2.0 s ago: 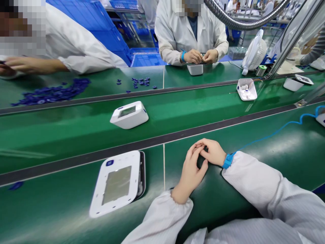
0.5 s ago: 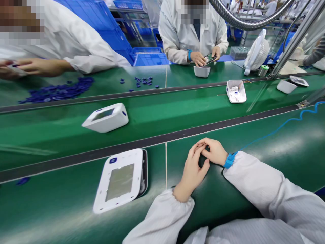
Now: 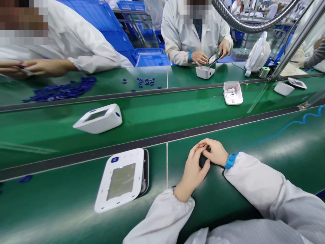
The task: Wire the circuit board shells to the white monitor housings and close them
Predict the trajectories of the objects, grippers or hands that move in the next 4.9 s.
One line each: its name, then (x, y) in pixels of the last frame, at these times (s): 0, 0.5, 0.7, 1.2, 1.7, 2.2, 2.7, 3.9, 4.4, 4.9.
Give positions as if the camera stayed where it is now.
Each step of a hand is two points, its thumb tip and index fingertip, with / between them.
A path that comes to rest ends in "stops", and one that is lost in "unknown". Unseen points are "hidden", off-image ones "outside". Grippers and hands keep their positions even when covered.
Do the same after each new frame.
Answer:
white monitor housing with wires: (233, 94) (233, 94) (233, 94) (231, 120) (229, 179) (224, 183) (223, 191) (223, 181) stops
circuit board shell with screen: (120, 180) (120, 180) (120, 180) (120, 180) (120, 180) (120, 180) (142, 162) hidden hidden hidden
left hand: (206, 159)/(207, 146) (205, 156)/(205, 146) (205, 156)/(206, 148) (204, 154)/(204, 146) (210, 159)/(216, 159) (154, 170)/(127, 162) (153, 182)/(152, 153) unknown
right hand: (204, 150)/(198, 146) (225, 117)/(224, 106) (228, 112)/(227, 105) (220, 136)/(223, 140) outside (203, 165)/(215, 162) (210, 160)/(208, 165) (209, 171)/(211, 175) (202, 188)/(204, 191) (201, 185)/(203, 189)

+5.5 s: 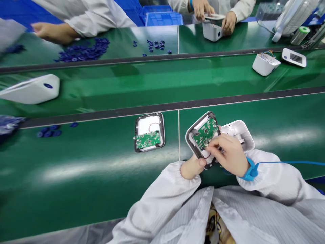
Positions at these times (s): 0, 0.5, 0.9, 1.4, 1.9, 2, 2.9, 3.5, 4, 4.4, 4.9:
circuit board shell with screen: (204, 138) (209, 143) (204, 141) (198, 138) (200, 140) (201, 139) (203, 138) (204, 139) (206, 141) (209, 143) (211, 145)
right hand: (207, 146)/(209, 147) (209, 147)/(206, 128) (233, 172)/(227, 170) (219, 132)/(222, 137) (223, 129)/(224, 134) (223, 129)/(224, 133) (218, 136)/(221, 140) (215, 135)/(218, 141) (213, 138)/(219, 118) (214, 144)/(215, 119) (227, 139)/(222, 141)

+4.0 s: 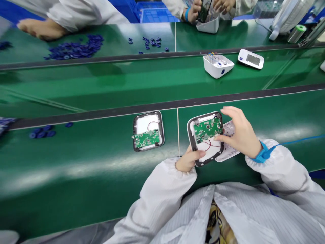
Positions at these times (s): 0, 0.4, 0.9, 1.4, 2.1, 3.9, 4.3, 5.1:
circuit board shell with screen: (206, 138) (208, 140) (212, 142) (209, 131) (217, 129) (203, 130) stops
left hand: (205, 153)/(211, 139) (205, 154)/(213, 139) (162, 126)/(191, 121) (219, 165)/(205, 121) (214, 157)/(205, 119) (197, 159)/(208, 129) (194, 156)/(206, 130) unknown
right hand: (213, 135)/(219, 116) (214, 141)/(214, 116) (227, 136)/(222, 138) (206, 147)/(209, 151) (234, 120)/(231, 106) (209, 132)/(210, 134) (209, 131)/(211, 134) (209, 130)/(213, 133)

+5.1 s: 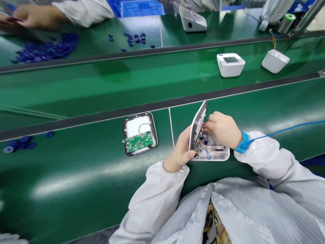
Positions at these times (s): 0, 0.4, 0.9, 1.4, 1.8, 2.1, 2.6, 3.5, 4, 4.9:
white monitor housing with wires: (212, 147) (212, 147) (212, 147) (212, 147) (212, 147) (212, 147) (216, 143) (219, 142) (218, 135) (219, 132)
circuit board shell with screen: (199, 128) (200, 128) (203, 128) (202, 131) (204, 132) (205, 133) (214, 139) (218, 139) (216, 133) (219, 130)
right hand: (203, 127)/(209, 130) (197, 157)/(204, 142) (208, 141)/(208, 140) (208, 145)/(206, 142) (211, 138)/(207, 140) (211, 137)/(207, 140) (212, 131)/(209, 126) (233, 127)/(224, 129) (223, 139)/(222, 118) (223, 110)/(223, 113)

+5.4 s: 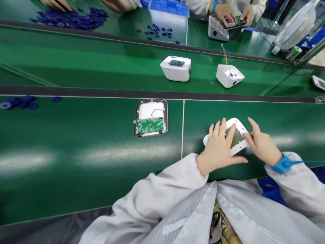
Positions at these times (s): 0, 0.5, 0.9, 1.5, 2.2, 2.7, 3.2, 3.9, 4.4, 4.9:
white monitor housing with wires: (227, 138) (226, 138) (226, 139) (227, 144) (231, 146) (229, 131) (225, 140) (221, 132) (205, 115) (201, 108)
circuit board shell with screen: (227, 136) (225, 136) (223, 137) (214, 147) (227, 149) (219, 138) (225, 150) (226, 145) (204, 129) (203, 112)
left hand: (245, 157)/(233, 121) (239, 164)/(236, 132) (240, 166)/(238, 131) (241, 165)/(234, 125) (236, 159)/(229, 124) (233, 157)/(210, 117) (227, 151)/(225, 125) (215, 148)/(219, 125) (187, 125)/(208, 112) (195, 118)/(212, 112)
right hand: (244, 133)/(247, 119) (221, 160)/(214, 135) (222, 156)/(215, 132) (222, 137)/(217, 118) (222, 109)/(223, 107) (230, 153)/(244, 121) (236, 163)/(236, 131) (232, 153)/(234, 124) (221, 151)/(238, 112) (232, 128)/(232, 112)

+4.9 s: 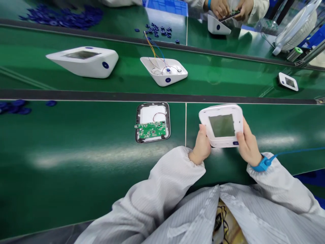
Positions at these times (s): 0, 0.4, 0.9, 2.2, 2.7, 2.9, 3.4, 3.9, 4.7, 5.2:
white monitor housing with wires: (221, 124) (216, 127) (216, 129) (222, 69) (227, 61) stops
circuit board shell with screen: (221, 127) (225, 125) (226, 127) (222, 66) (226, 58) stops
white monitor housing with wires: (165, 71) (165, 71) (165, 71) (165, 71) (165, 71) (156, 67) (136, 56) (221, 111) (224, 138) (228, 137)
circuit board shell with screen: (288, 82) (288, 82) (288, 82) (288, 82) (288, 82) (288, 82) (288, 82) (288, 82) (249, 74) (269, 78)
left hand: (200, 123)/(216, 116) (229, 137)/(217, 115) (234, 146)/(212, 114) (221, 129)/(224, 126) (167, 82)/(157, 72) unknown
right hand: (237, 133)/(237, 116) (242, 126)/(230, 129) (243, 125)/(239, 112) (229, 88)/(231, 82) (220, 95)/(219, 90) (219, 93)/(219, 90) (220, 93)/(219, 93) (222, 93)/(220, 91) (248, 85)/(254, 80) (270, 94)/(263, 109)

